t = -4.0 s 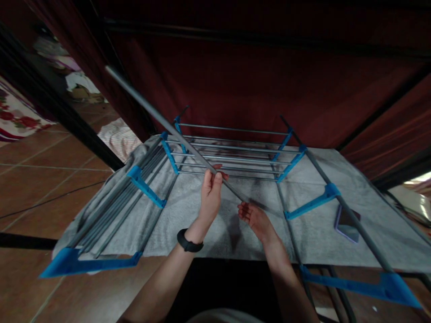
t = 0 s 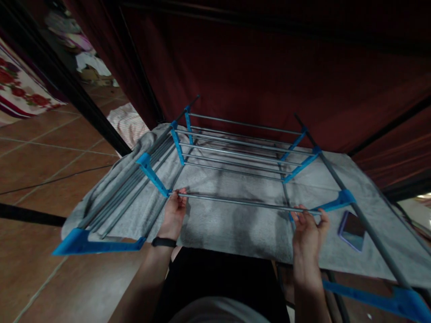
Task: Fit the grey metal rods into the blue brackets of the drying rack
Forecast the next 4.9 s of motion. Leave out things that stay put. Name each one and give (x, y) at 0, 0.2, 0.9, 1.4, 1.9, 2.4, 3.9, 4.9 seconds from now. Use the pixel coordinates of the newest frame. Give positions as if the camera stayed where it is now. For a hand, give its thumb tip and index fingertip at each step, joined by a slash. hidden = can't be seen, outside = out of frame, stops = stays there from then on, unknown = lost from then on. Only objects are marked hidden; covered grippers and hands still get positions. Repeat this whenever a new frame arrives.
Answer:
grey metal rod: (241, 203) (240, 205) (235, 205) (230, 196) (223, 189) (222, 191) (238, 213) (236, 211)
left hand: (179, 192)/(178, 191) (179, 191)/(178, 191) (190, 186)/(189, 184) (210, 184)/(210, 182) (225, 184)/(223, 184) (228, 186)/(222, 190) (203, 200)/(203, 201) (194, 189)/(191, 192)
right hand: (305, 212)/(321, 211) (300, 217)/(315, 217) (289, 227)/(296, 228) (289, 229)/(293, 229) (282, 225)/(284, 228) (278, 219)/(280, 222) (287, 232)/(290, 227) unknown

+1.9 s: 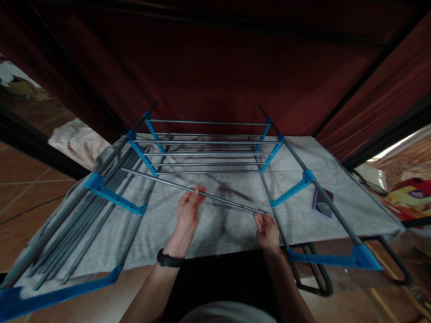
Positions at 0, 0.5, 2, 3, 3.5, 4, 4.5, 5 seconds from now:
grey metal rod: (201, 193) (199, 196) (220, 214) (217, 212) (213, 208) (212, 205) stops
left hand: (199, 189)/(198, 189) (203, 190)/(199, 194) (181, 209)/(181, 211) (169, 201)/(167, 204) (171, 197)/(170, 199) (174, 200)/(169, 202) (174, 199)/(169, 201) (173, 200)/(172, 198)

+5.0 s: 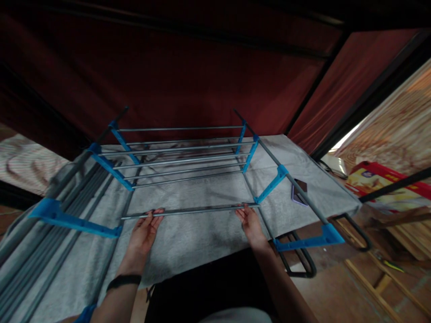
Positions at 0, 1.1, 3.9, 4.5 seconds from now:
left hand: (154, 214)/(153, 213) (150, 213)/(150, 216) (145, 217)/(149, 218) (144, 216)/(147, 217)
right hand: (244, 206)/(246, 208) (253, 206)/(254, 208) (256, 212)/(256, 213) (251, 208)/(252, 208)

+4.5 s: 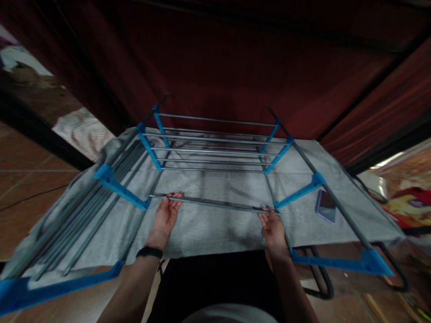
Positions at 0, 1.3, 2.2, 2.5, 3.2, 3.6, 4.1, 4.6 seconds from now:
grey metal rod: (215, 204) (214, 195) (215, 194) (217, 196) (220, 198) (218, 198) (216, 197) (211, 195)
right hand: (270, 210)/(270, 210) (260, 195)/(264, 196) (259, 194)/(262, 197) (259, 195)/(262, 198) (260, 197)/(262, 197) (261, 197)/(263, 196) (258, 198)/(260, 198) (261, 196)/(266, 197)

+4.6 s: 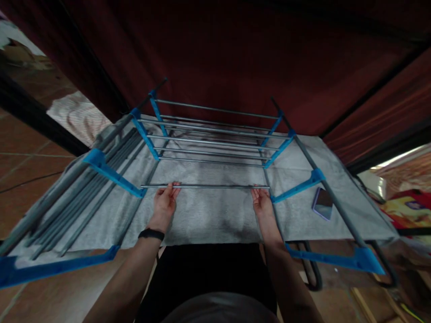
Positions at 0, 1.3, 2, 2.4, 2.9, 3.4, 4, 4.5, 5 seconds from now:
grey metal rod: (207, 187) (212, 187) (214, 189) (213, 187) (210, 184) (205, 172) (181, 149) (177, 127) (203, 126)
left hand: (172, 184)/(167, 189) (171, 186)/(168, 187) (169, 187)/(167, 186) (158, 182)/(149, 177) (156, 175)/(135, 176) (154, 151)/(130, 148) (165, 130)/(163, 124) (195, 155)/(191, 145) (203, 170)/(202, 161)
right hand: (258, 190)/(263, 192) (258, 192)/(262, 194) (260, 192)/(262, 191) (259, 192)/(262, 192) (259, 192)/(264, 189) (259, 192)/(263, 192) (239, 198)/(238, 198) (206, 205)/(204, 204) (193, 210)/(194, 206)

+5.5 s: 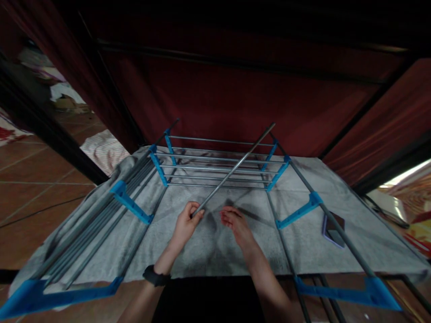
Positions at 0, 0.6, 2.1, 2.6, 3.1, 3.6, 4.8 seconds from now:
grey metal rod: (232, 171) (212, 211) (207, 223) (209, 227) (224, 232) (230, 226) (216, 222)
left hand: (205, 211)/(199, 209) (194, 228)/(192, 225) (183, 230)/(185, 229) (183, 233)/(187, 227) (194, 235)/(200, 232) (185, 218)/(184, 206) (176, 210)/(174, 213)
right hand: (225, 212)/(224, 210) (245, 204)/(246, 200) (263, 218)/(272, 214) (266, 227)/(275, 224) (280, 242)/(292, 240) (281, 243)/(293, 240) (269, 237)/(274, 233)

